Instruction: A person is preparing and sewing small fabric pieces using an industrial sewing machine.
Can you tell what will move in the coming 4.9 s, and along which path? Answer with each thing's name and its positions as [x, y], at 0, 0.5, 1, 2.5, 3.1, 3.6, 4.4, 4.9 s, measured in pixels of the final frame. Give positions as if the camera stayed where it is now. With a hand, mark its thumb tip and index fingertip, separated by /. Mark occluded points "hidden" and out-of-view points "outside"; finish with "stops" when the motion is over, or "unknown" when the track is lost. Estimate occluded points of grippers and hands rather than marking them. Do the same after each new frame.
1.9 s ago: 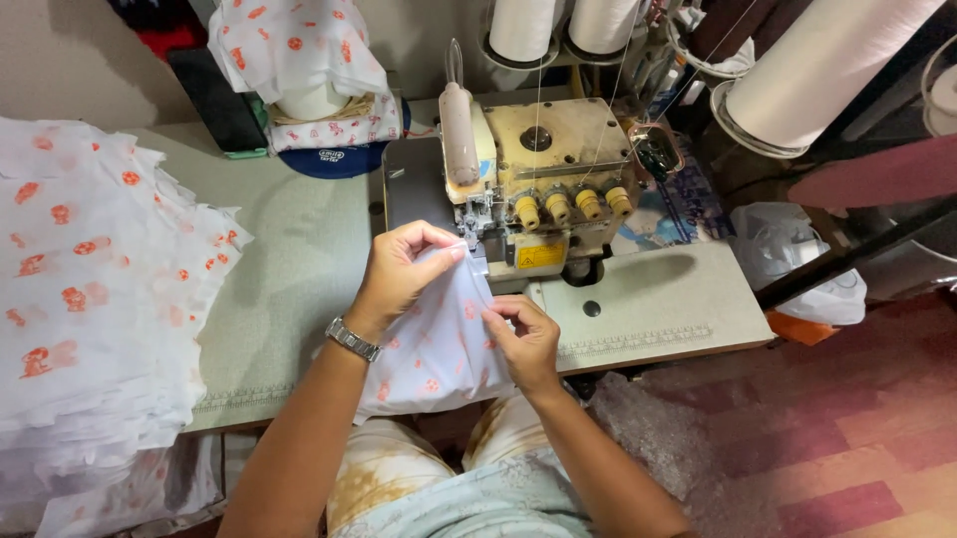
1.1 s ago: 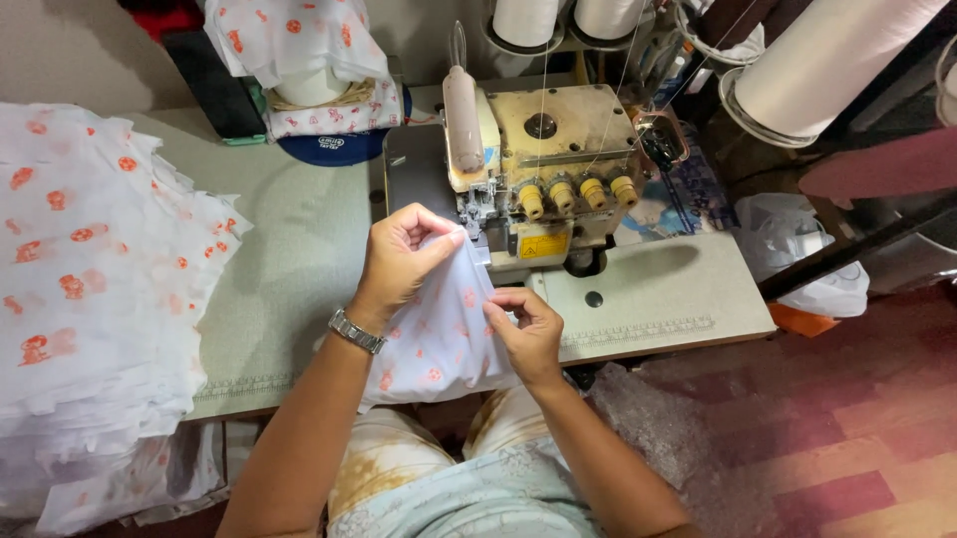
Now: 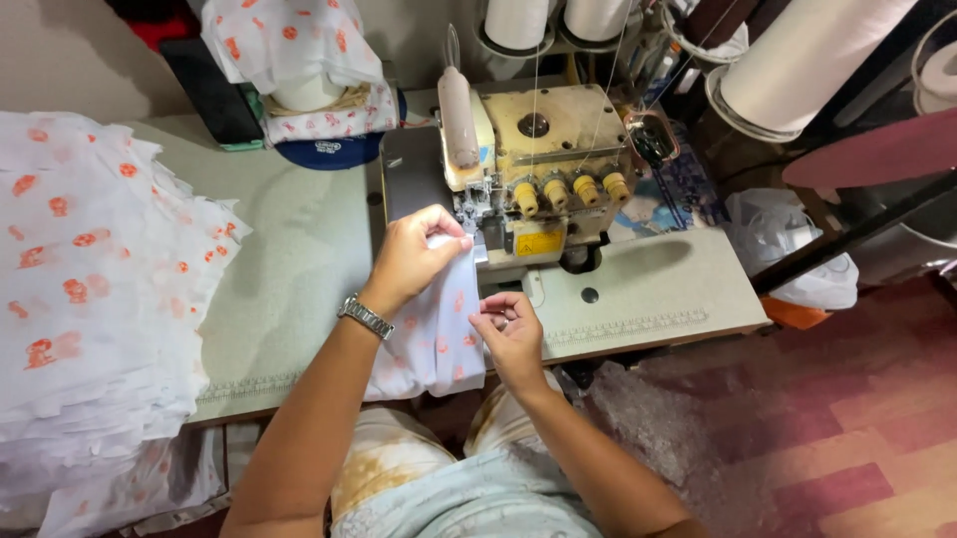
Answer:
white fabric piece with orange print: [435, 329] [433, 334] [443, 339] [460, 346] [430, 316] [420, 327] [416, 330] [416, 303]
left hand: [465, 241]/[461, 233] [462, 241]/[461, 224] [466, 235]/[467, 232] [489, 263]/[483, 231] [393, 346]/[372, 339] [347, 323]/[336, 307] [428, 405]/[444, 390] [414, 340]/[419, 339]
right hand: [474, 312]/[490, 299] [474, 300]/[490, 294] [481, 299]/[492, 291] [487, 292]/[500, 284] [467, 379]/[461, 371] [469, 406]/[450, 400] [469, 413]/[465, 385] [415, 350]/[423, 323]

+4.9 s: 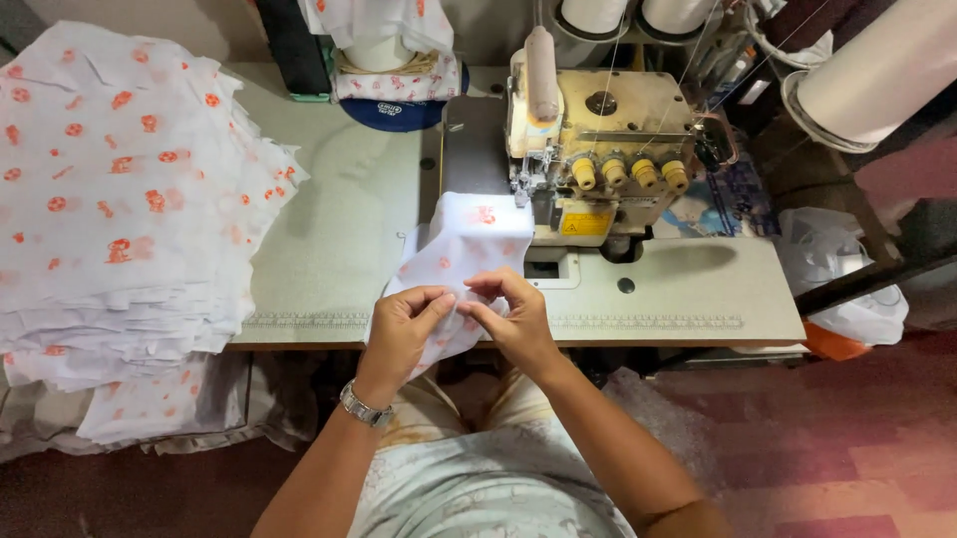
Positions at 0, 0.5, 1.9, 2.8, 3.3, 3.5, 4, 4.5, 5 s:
white fabric piece with orange print: [461, 262] [458, 264] [465, 298] [465, 299] [463, 298] [465, 303] [481, 270] [481, 265] [489, 268]
left hand: [454, 296]/[458, 297] [438, 293]/[447, 290] [508, 421]/[508, 418] [514, 439]/[501, 441] [506, 435]/[491, 442] [465, 436]/[480, 430] [454, 262]/[461, 255] [470, 224]/[473, 222] [482, 225]/[482, 220]
right hand: [453, 306]/[464, 281] [456, 296]/[459, 295] [526, 278]/[545, 252] [516, 339]/[520, 338] [523, 339]/[532, 340] [529, 341]/[523, 339] [509, 341]/[507, 341] [503, 342]/[506, 344] [517, 346]/[517, 346]

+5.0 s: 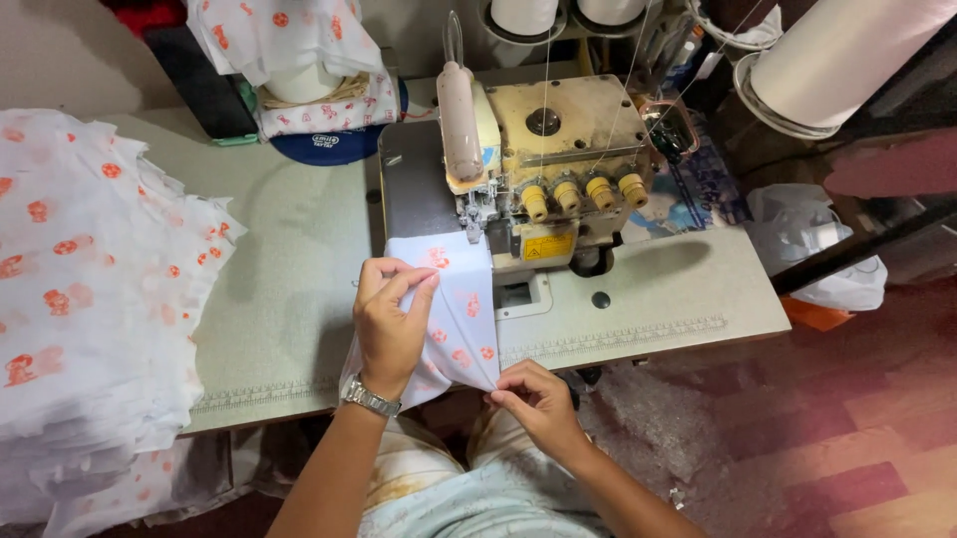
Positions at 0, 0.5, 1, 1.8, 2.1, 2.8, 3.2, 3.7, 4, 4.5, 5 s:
white fabric piece with orange print: [449, 318] [450, 318] [448, 318] [447, 307] [446, 297] [443, 272] [440, 257] [434, 243] [430, 236] [419, 225] [415, 224]
left hand: [432, 276]/[431, 271] [431, 275]/[430, 271] [430, 273]/[430, 270] [425, 260]/[426, 258] [424, 253]/[413, 260] [420, 252]/[420, 234] [423, 253]/[417, 231] [421, 241]/[411, 214] [417, 230]/[405, 204] [408, 216]/[390, 190] [398, 202]/[382, 181]
right hand: [492, 395]/[492, 395] [494, 396]/[493, 394] [490, 403]/[490, 403] [490, 388]/[489, 387] [487, 376]/[487, 375] [478, 343]/[482, 339] [481, 321]/[485, 317] [480, 294]/[483, 291] [478, 280]/[480, 276] [483, 267]/[480, 250] [483, 312]/[486, 285]

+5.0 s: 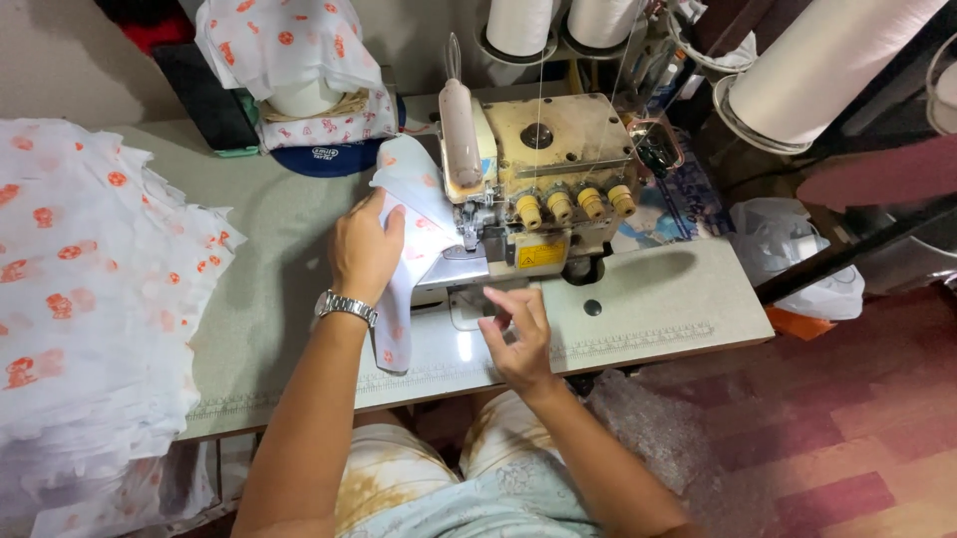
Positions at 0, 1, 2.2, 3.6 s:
white fabric piece with orange print: [414, 232] [399, 235] [466, 325] [333, 485]
left hand: [398, 210]/[383, 190] [371, 216]/[358, 212] [425, 336]/[421, 331] [143, 511]/[133, 504]
right hand: [480, 317]/[483, 290] [474, 336]/[468, 333] [500, 263]/[502, 252] [505, 409]/[515, 401]

